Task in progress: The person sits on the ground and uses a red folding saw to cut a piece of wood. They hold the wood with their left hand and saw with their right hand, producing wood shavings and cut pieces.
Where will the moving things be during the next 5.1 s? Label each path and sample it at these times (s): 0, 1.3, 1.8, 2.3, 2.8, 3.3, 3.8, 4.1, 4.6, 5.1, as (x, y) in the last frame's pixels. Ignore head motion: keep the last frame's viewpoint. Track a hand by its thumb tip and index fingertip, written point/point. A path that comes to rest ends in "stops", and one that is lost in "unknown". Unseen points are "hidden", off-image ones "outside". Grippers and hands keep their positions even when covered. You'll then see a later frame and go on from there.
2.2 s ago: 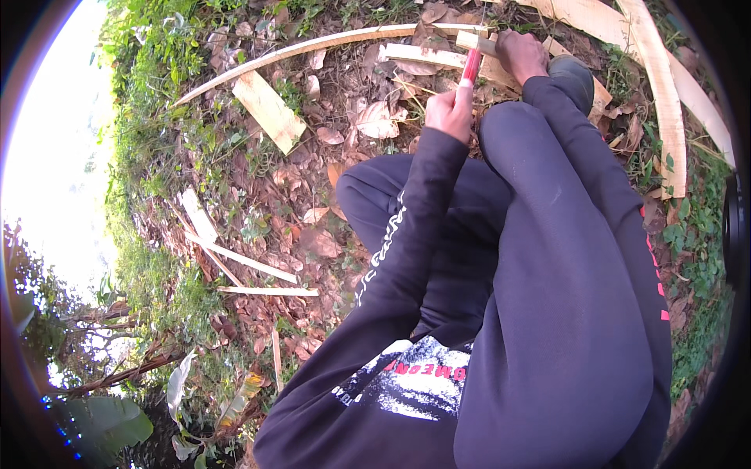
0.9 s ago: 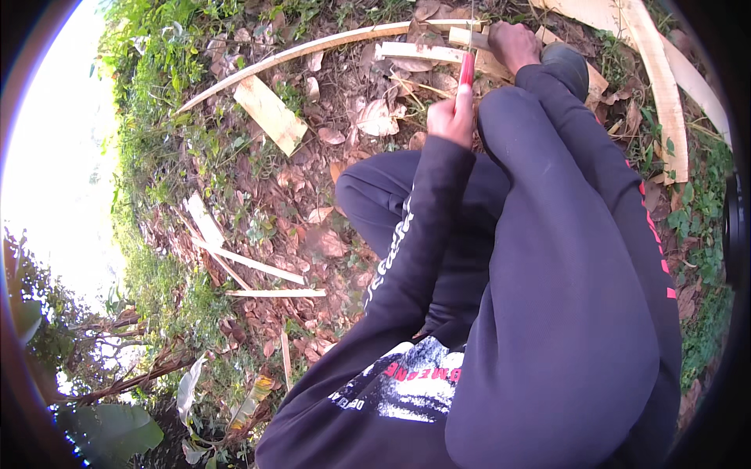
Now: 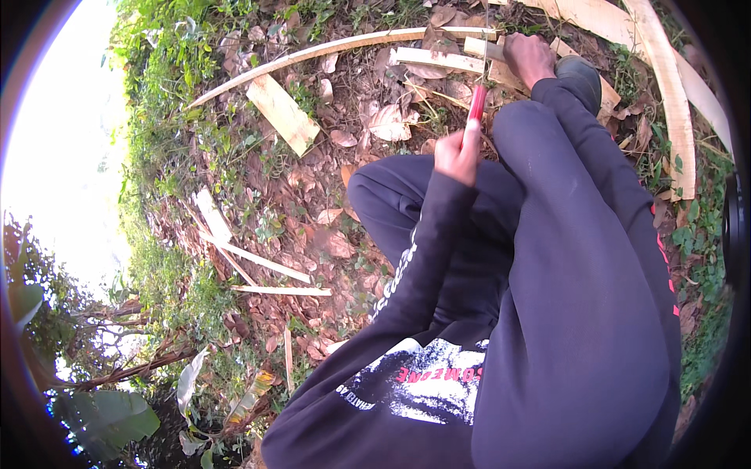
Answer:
red-handled hand saw: (482, 80) (479, 90) (472, 122) (470, 138) (473, 123) (362, 8) (209, 312) (221, 312) (433, 79) (471, 71)
short narrow wooden batten: (498, 52) (496, 52) (499, 51) (497, 52) (500, 50) (522, 63) (522, 63) (522, 63) (501, 50) (502, 55)
left hand: (470, 121)/(474, 154) (469, 131)/(472, 163) (459, 154)/(463, 187) (459, 168)/(462, 199) (460, 160)/(461, 191) (333, 124)/(364, 122) (256, 343)/(270, 327) (265, 344)/(289, 319) (438, 165)/(453, 164) (458, 135)/(474, 154)
right hand: (511, 35)/(516, 45) (511, 36)/(515, 45) (513, 36)/(517, 42) (511, 37)/(515, 43) (511, 37)/(513, 46) (535, 25)/(536, 26) (680, 110)/(678, 92) unknown

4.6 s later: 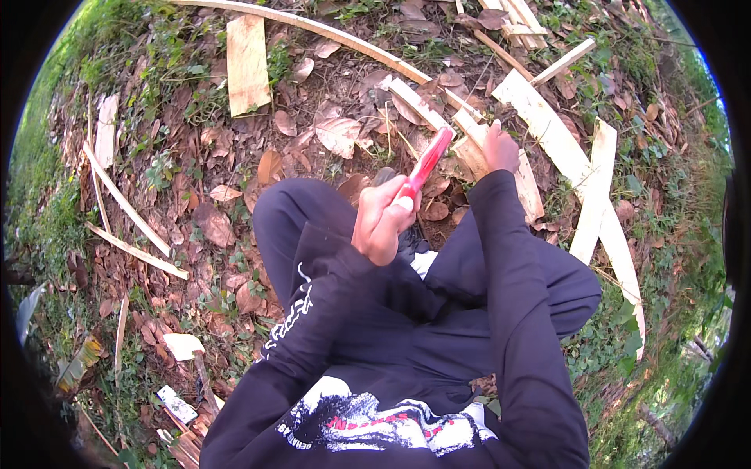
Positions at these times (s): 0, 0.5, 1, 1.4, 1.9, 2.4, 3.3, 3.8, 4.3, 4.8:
red-handled hand saw: (448, 129) (460, 138) (455, 145) (452, 156) (462, 145) (458, 147) (478, 127) (478, 127) (460, 145) (442, 161)
left hand: (408, 201)/(413, 206) (433, 185)/(425, 205) (429, 183)/(424, 209) (428, 185)/(419, 217) (435, 178)/(426, 210) (433, 189)/(422, 211) (460, 164)/(449, 176) (452, 158)/(443, 176) (435, 179)/(423, 196) (425, 188)/(410, 220)
right hand: (499, 122)/(501, 136) (494, 129)/(491, 147) (493, 126)/(490, 146) (490, 128)/(487, 146) (491, 127)/(488, 145) (491, 131)/(494, 143) stops

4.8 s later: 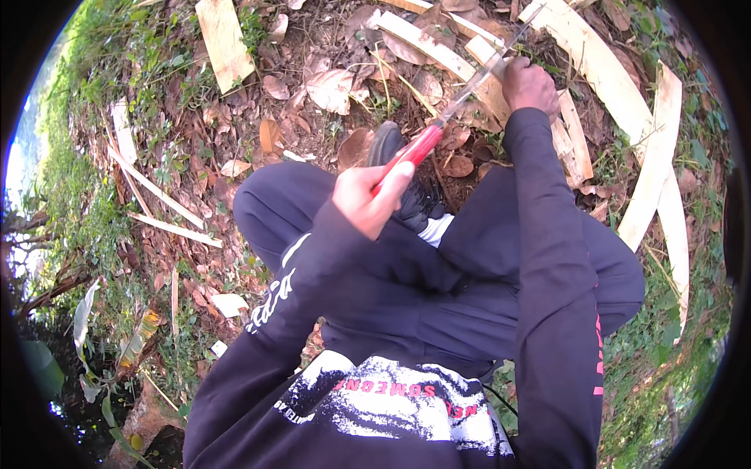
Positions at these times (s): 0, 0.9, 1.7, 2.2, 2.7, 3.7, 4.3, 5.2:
red-handled hand saw: (446, 116) (468, 71) (339, 31) (369, 26) (478, 78) (457, 107) (492, 72) (434, 124)
short narrow wooden batten: (498, 63) (522, 55) (522, 57) (524, 64) (505, 68) (479, 63) (484, 58) (521, 91)
left hand: (422, 155)/(410, 191) (439, 113)/(428, 146) (359, 116)/(371, 115) (370, 118)/(389, 119) (426, 151)/(432, 158) (426, 144)/(411, 178) (443, 105)/(421, 141) (396, 161)/(379, 196)
right hand: (526, 59)/(530, 77) (533, 56)/(537, 71) (517, 76)/(527, 69) (517, 79)/(529, 65) (525, 55)/(526, 72) (521, 55)/(515, 70) (517, 58)/(513, 70) (569, 103)/(561, 121)

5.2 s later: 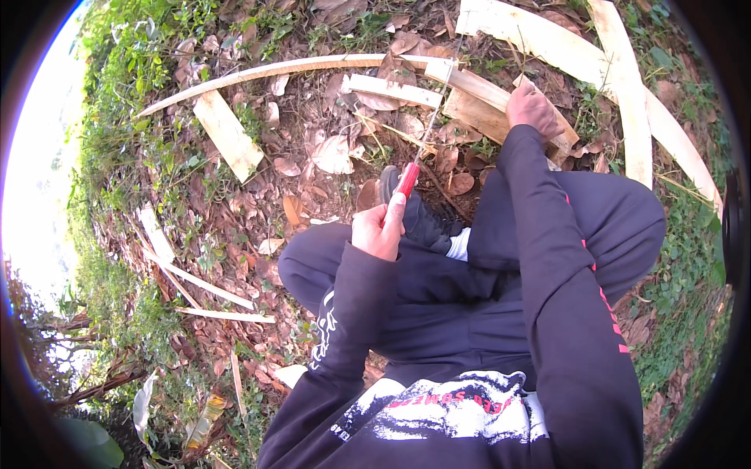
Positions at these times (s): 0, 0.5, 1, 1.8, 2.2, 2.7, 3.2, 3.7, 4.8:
red-handled hand saw: (419, 155) (424, 132) (428, 119) (413, 66) (417, 51) (354, 67) (348, 119) (390, 124) (384, 141)
short narrow wooden batten: (490, 94) (481, 117) (476, 107) (455, 68) (455, 68) (455, 68) (455, 68) (445, 88) (461, 72)
left hand: (399, 196)/(398, 231) (404, 168)/(415, 208) (426, 161)/(430, 191) (408, 93)/(409, 104) (396, 89)/(401, 110) (294, 100)/(319, 134) (330, 185)/(355, 211) (381, 188)/(399, 211) (386, 189)/(402, 210)
right hand: (528, 83)/(531, 102) (520, 88)/(525, 102) (517, 92)/(519, 100) (615, 331)/(625, 325) (641, 332)/(651, 324) (658, 310)/(660, 301) (562, 118)/(572, 82) (461, 103)/(459, 87) (474, 78)/(478, 71)

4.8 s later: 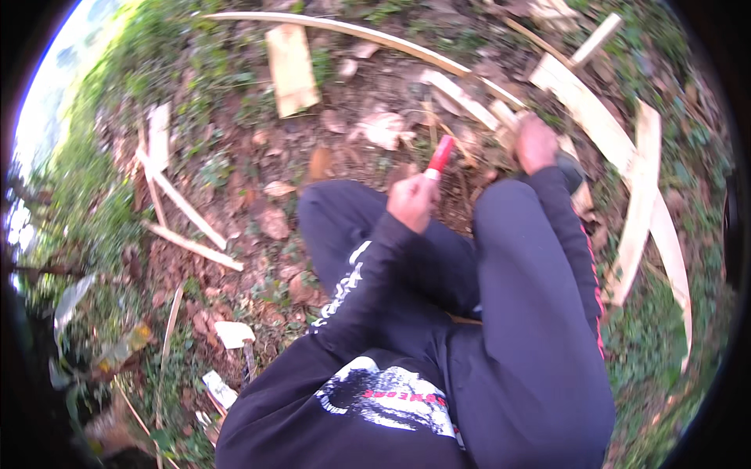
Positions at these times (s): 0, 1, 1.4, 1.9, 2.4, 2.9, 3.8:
red-handled hand saw: (451, 135) (462, 149) (455, 156) (479, 160) (498, 144) (503, 126) (500, 128)
short narrow wooden batten: (512, 121) (517, 139) (500, 131) (503, 136) (506, 134) (499, 130) (501, 126)
left hand: (433, 174)/(435, 200) (446, 189)/(448, 211) (434, 191)/(437, 217) (455, 192)/(451, 219) (480, 178)/(470, 197) (485, 154)/(470, 178) (491, 144)/(477, 166)
right hand: (528, 127)/(533, 124) (511, 170)/(533, 130) (511, 154)/(520, 145) (515, 156)/(523, 154) (516, 155)/(523, 151) (506, 153)/(511, 154) (506, 146)/(509, 150)

